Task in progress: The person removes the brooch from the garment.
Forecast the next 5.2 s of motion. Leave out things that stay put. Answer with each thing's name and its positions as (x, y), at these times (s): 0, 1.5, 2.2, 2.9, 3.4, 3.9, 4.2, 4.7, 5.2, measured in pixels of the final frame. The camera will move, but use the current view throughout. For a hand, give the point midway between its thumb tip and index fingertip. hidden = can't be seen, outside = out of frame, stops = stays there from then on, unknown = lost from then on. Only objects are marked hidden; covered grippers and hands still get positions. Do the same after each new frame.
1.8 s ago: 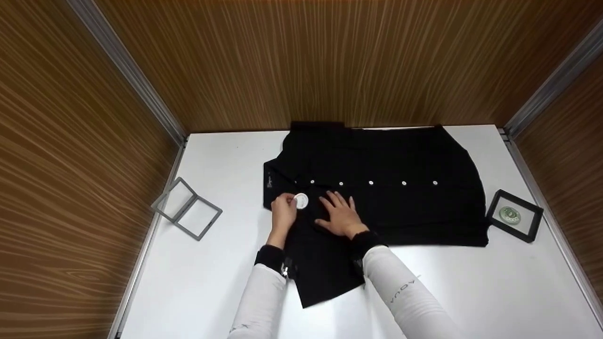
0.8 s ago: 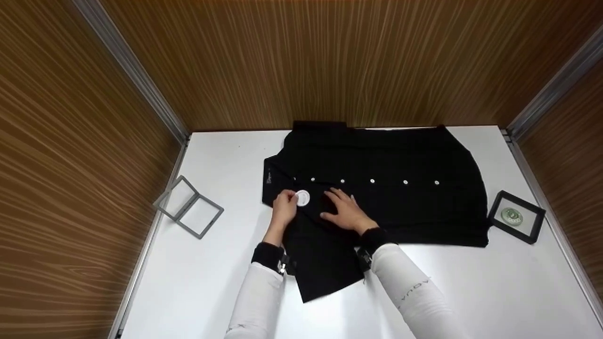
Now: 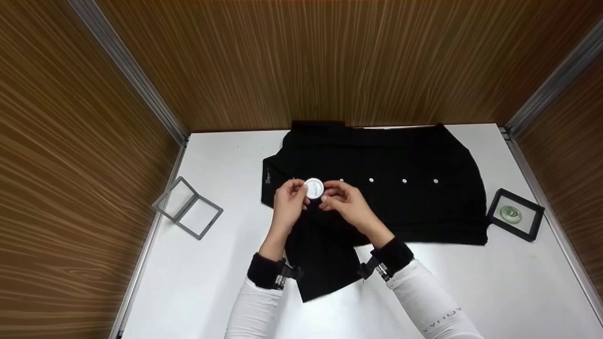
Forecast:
round red and green brooch: (314, 188) (321, 193) (322, 194) (318, 200) (315, 205) (301, 207) (281, 209) (248, 208) (215, 212)
left hand: (312, 183) (320, 188) (320, 189) (317, 191) (317, 200) (300, 203) (281, 205) (247, 206) (216, 211)
right hand: (327, 190) (330, 190) (331, 191) (328, 197) (325, 206) (323, 217) (333, 220) (354, 218) (353, 220)

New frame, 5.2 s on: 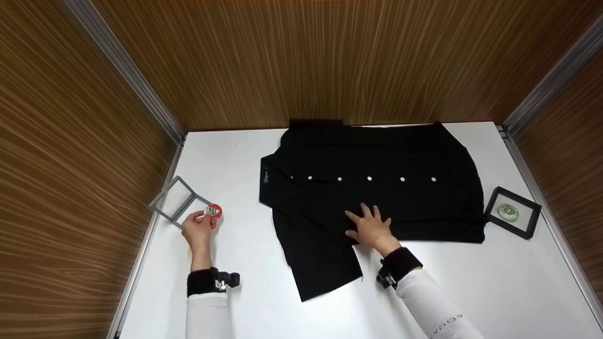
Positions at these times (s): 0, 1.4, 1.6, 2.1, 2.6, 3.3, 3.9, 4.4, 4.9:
round red and green brooch: (213, 212) (197, 214) stops
left hand: (214, 210) (197, 217) (195, 217) (182, 198) (177, 184) (172, 189) (190, 200) (208, 210) (212, 217)

